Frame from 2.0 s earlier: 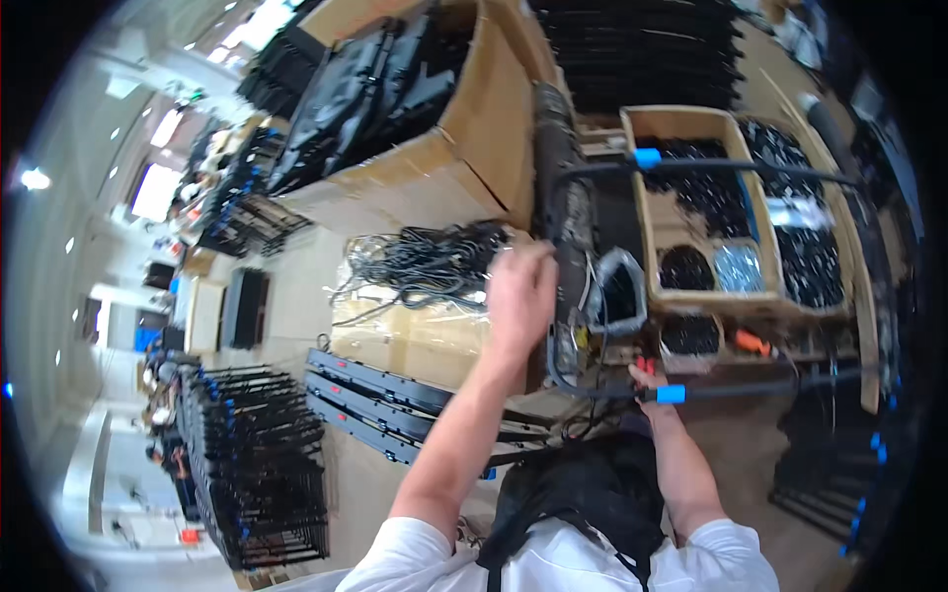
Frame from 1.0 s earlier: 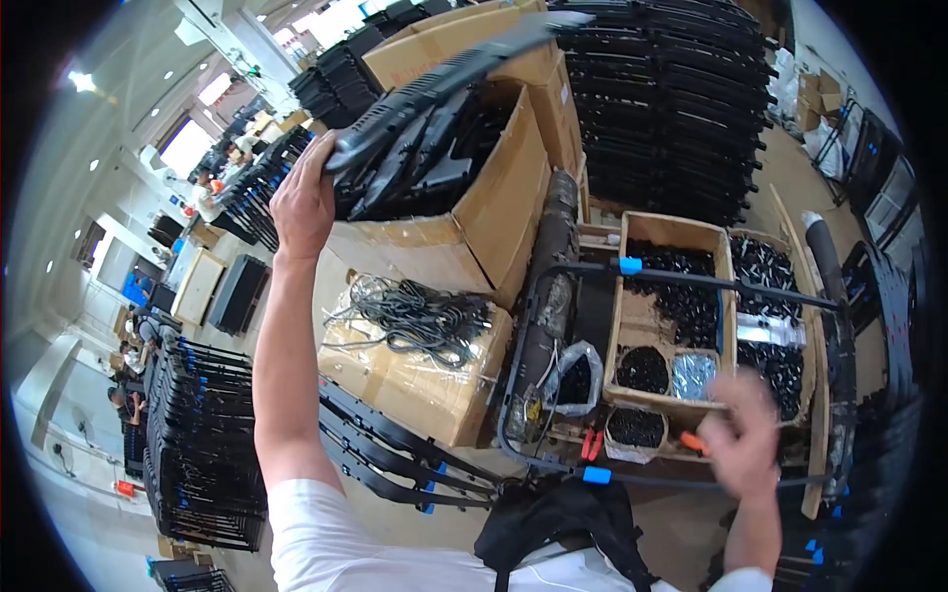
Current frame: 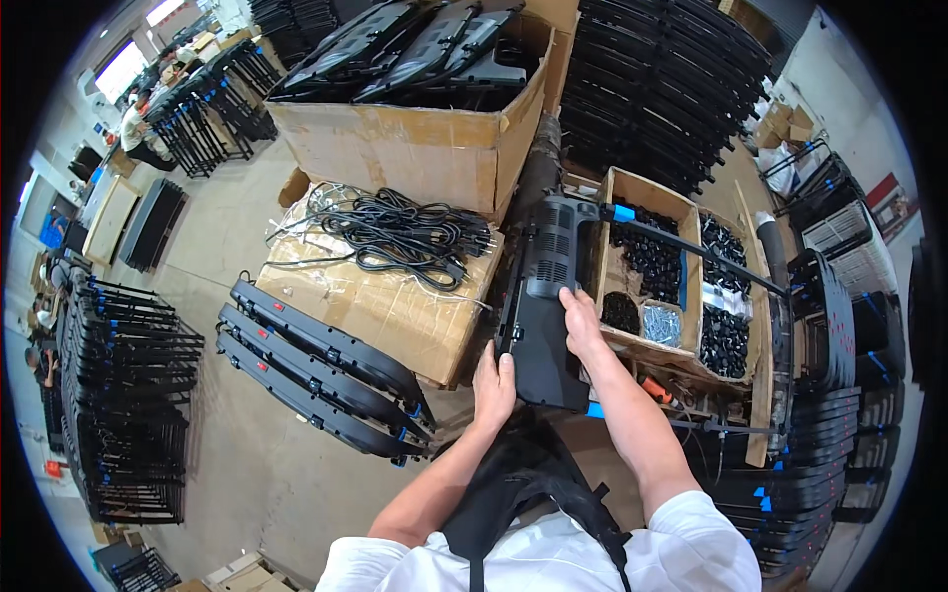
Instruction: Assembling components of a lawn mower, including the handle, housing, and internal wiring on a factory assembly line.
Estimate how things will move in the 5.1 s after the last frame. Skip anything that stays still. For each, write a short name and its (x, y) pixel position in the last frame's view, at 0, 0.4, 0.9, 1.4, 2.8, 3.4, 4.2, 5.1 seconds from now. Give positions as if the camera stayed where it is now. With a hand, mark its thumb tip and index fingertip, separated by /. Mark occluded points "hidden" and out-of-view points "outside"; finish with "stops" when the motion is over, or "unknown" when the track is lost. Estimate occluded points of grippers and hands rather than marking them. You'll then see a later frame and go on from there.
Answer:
orange pneumatic screwdriver: (656, 391) (656, 391) (656, 391) (656, 391) (682, 476) (758, 456) (677, 342) (575, 253)
handful of small black screws: hidden hidden hidden hidden (596, 360) (638, 358) (574, 358) (545, 320)
left hand: (506, 358)/(490, 342) (501, 360)/(491, 339) (535, 354)/(532, 339) (594, 389)/(608, 374) (608, 350)/(609, 356) (639, 334)/(648, 343) (568, 329)/(584, 332) (533, 295)/(553, 296)
right hand: (565, 287)/(558, 285) (555, 291)/(547, 290) (663, 336)/(652, 331) (635, 470)/(626, 474) (662, 471)/(665, 464) (728, 465)/(746, 439) (648, 356)/(657, 321) (561, 276)/(568, 244)

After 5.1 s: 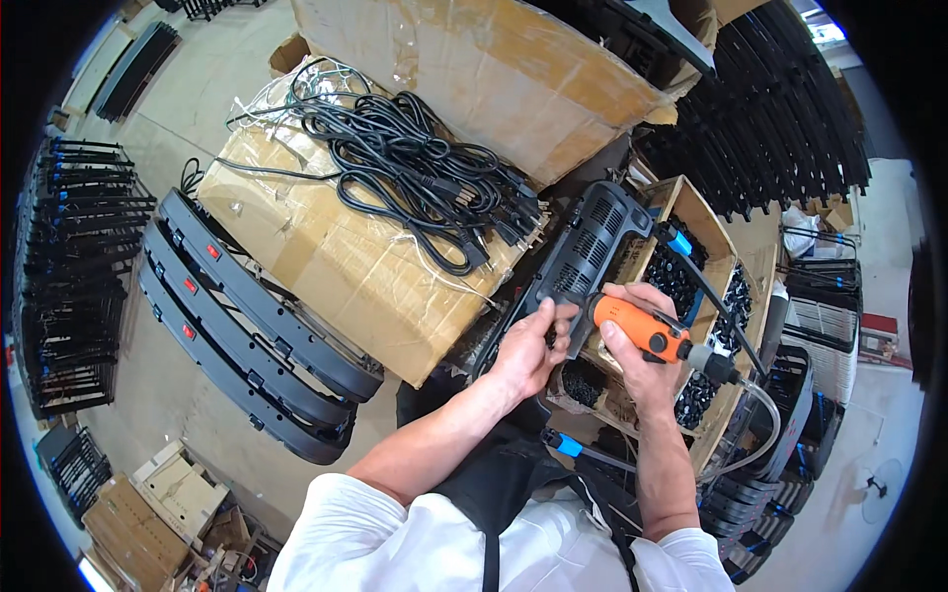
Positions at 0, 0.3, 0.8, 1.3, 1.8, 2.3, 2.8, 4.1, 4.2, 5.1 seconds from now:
orange pneumatic screwdriver: (644, 329) (627, 308) (610, 302) (605, 294) (606, 295) (620, 294) (615, 290) (648, 472) (643, 483) (600, 502)
handful of small black screws: (551, 334) (553, 344) (550, 349) hidden hidden hidden hidden (530, 455) (528, 461) (531, 454)
left hand: (548, 300)/(570, 308) (553, 315)/(569, 317) (551, 316)/(568, 320) (509, 375)/(488, 358) (516, 346)/(494, 341) (530, 351)/(508, 353) (527, 345)/(507, 347) (543, 431)/(552, 426) (540, 436)/(547, 435) (534, 432)/(547, 439)
right hand: (606, 328)/(630, 289) (592, 308)/(613, 270) (575, 302)/(595, 264) (572, 299)/(586, 259) (572, 301)/(583, 260) (593, 302)/(606, 259) (593, 298)/(609, 256) (621, 468)/(643, 429) (616, 479)/(636, 442) (573, 492)/(593, 469)

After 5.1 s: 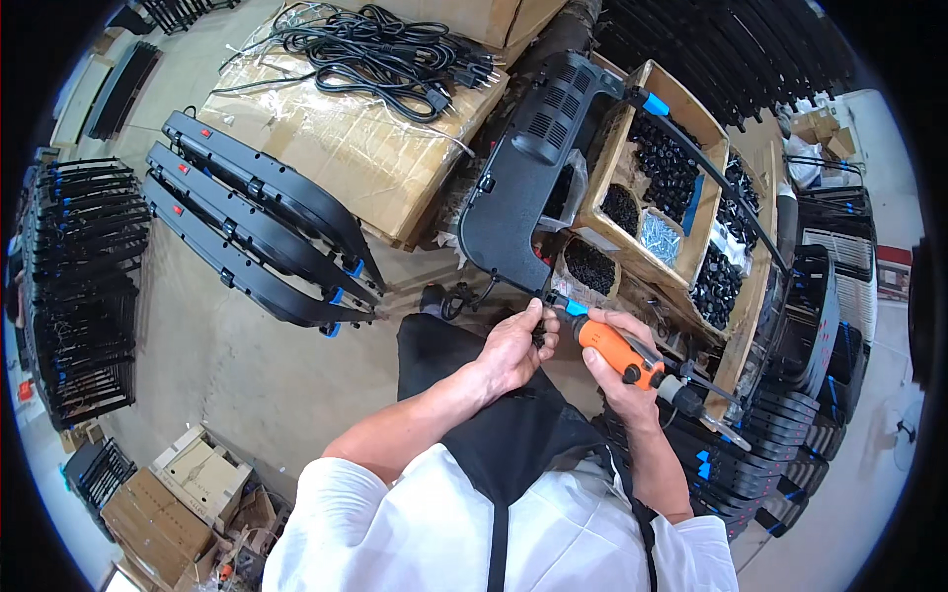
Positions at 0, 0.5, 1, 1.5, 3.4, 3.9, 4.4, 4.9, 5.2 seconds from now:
orange pneumatic screwdriver: (622, 355) (596, 326) (603, 325) (611, 345) (550, 300) (546, 302) (569, 290) (566, 244) (534, 217)
handful of small black screws: (539, 333) (522, 348) (514, 341) (513, 325) (488, 318) (487, 317) (489, 300) (495, 259) (501, 274)
left hand: (538, 305)/(554, 313) (531, 316)/(543, 326) (525, 314)/(538, 315) (515, 297)/(524, 305) (492, 289)/(506, 295) (488, 281)/(501, 294) (485, 262)/(498, 273) (485, 224)/(502, 230) (495, 238)/(517, 248)
right hand: (589, 354)/(607, 319) (563, 326)/(572, 300) (569, 329)/(577, 292) (576, 352)/(592, 310) (522, 304)/(524, 270) (517, 308)/(516, 278) (529, 300)/(535, 251) (528, 255)/(536, 204) (501, 225)/(505, 185)

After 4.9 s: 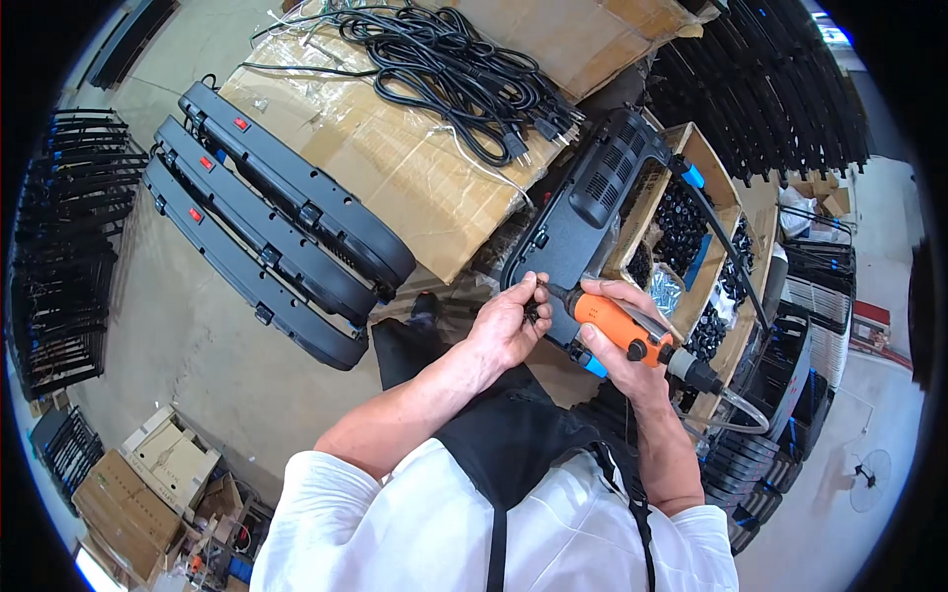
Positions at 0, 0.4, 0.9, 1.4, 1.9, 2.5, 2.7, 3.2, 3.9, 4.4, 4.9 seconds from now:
orange pneumatic screwdriver: (622, 329) (594, 294) (581, 292) (652, 295) (754, 230) (725, 158) (720, 155) (718, 157) (731, 148) (707, 124) (702, 120)
handful of small black screws: (532, 309) (536, 324) (514, 334) (530, 292) (668, 222) (651, 216) (653, 205) (655, 195) (653, 167) (658, 192) (642, 187)
left hand: (527, 273)/(543, 282) (535, 289)/(554, 302) (524, 299)/(534, 309) (534, 252)/(548, 268) (667, 189)/(678, 202) (655, 192)/(660, 198) (654, 177)/(661, 185) (652, 167)/(661, 175) (646, 140)/(656, 146) (662, 168)/(671, 173) (644, 159)/(651, 166)
right hand: (585, 330)/(602, 286) (561, 295)/(572, 256) (550, 294)/(556, 265) (613, 296)/(626, 255) (733, 224)/(744, 199) (709, 156)/(711, 139) (702, 157)/(703, 143) (700, 158)/(701, 144) (713, 143)/(714, 122) (687, 124)/(687, 106) (683, 124)/(682, 110)

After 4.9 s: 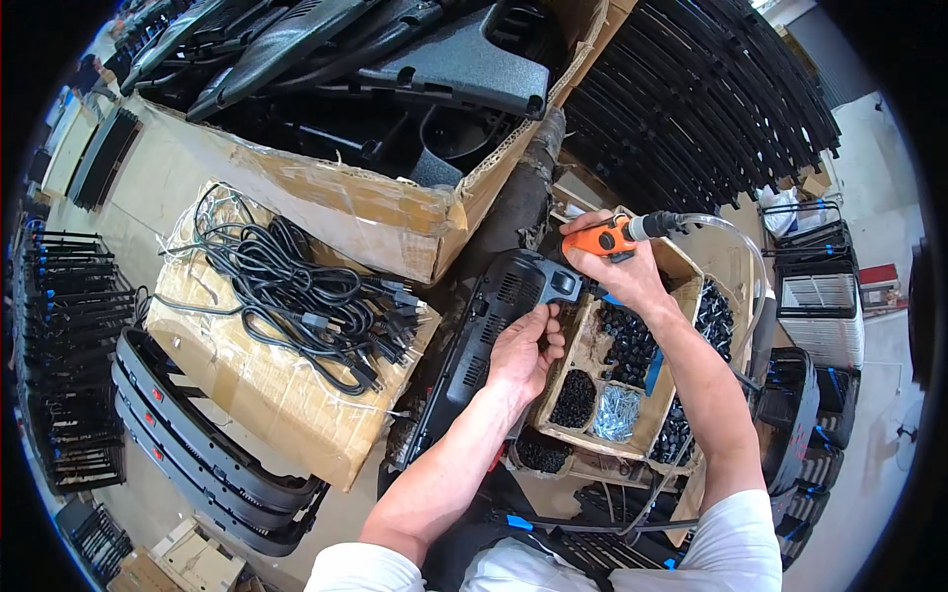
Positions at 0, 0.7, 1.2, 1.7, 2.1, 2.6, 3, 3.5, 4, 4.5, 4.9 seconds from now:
orange pneumatic screwdriver: (603, 238) (602, 237) (610, 280) (597, 280) (556, 266) (548, 260) (542, 256) (531, 238) outside (588, 518) (587, 454)
handful of small black screws: (544, 340) (540, 334) (524, 315) (519, 317) (519, 305) (535, 407) (532, 432) hidden hidden hidden hidden
left hand: (542, 306)/(554, 309) (528, 296)/(544, 300) (504, 284)/(520, 285) (499, 284)/(515, 283) (494, 280)/(512, 274) (523, 377)/(541, 383) (526, 409)/(541, 410) (504, 416)/(516, 416) (554, 429)/(545, 426) (548, 509)/(513, 498) (544, 507)/(513, 502)
right hand: (574, 257)/(575, 233) (571, 254)/(573, 234) (574, 297)/(579, 245) (557, 302)/(562, 250) (522, 285)/(529, 240) (511, 285)/(512, 254) (506, 280)/(510, 253) (509, 268)/(518, 236) outside/(701, 589) (592, 511)/(590, 508) (554, 501)/(546, 508)

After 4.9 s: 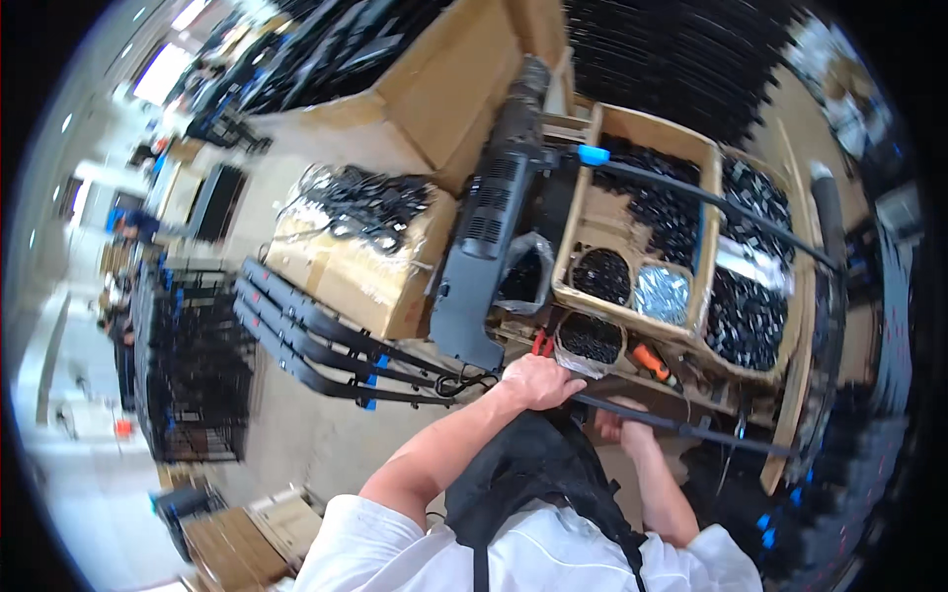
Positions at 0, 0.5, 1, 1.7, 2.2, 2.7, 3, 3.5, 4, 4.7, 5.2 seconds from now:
black vented plastic housing cover: (480, 252) (480, 252) (397, 270) (273, 403) (306, 364) (288, 365) stops
black tubular mower handle with blue clips: (652, 296) (673, 278) (605, 328) (314, 414) (337, 376) (357, 396) stops
black tubular mower handle with blue clips: hidden hidden hidden hidden hidden (737, 570) (737, 570) (729, 591) outside (784, 444) (684, 280)
left hand: (589, 387)/(563, 387) (581, 406)/(575, 406) (477, 431)/(496, 426) (274, 381)/(273, 375) (297, 329)/(287, 322) (419, 452)/(419, 458) (445, 420)/(442, 426) (692, 537)/(693, 531) outside (629, 433)/(627, 429) (469, 290)/(468, 300)
right hand: (622, 410)/(614, 419) (686, 168)/(700, 171) (733, 94)/(753, 133) (410, 456)/(409, 444) (421, 429)/(432, 424) (561, 528)/(566, 531) outside outside outside outside (797, 461)/(793, 462)

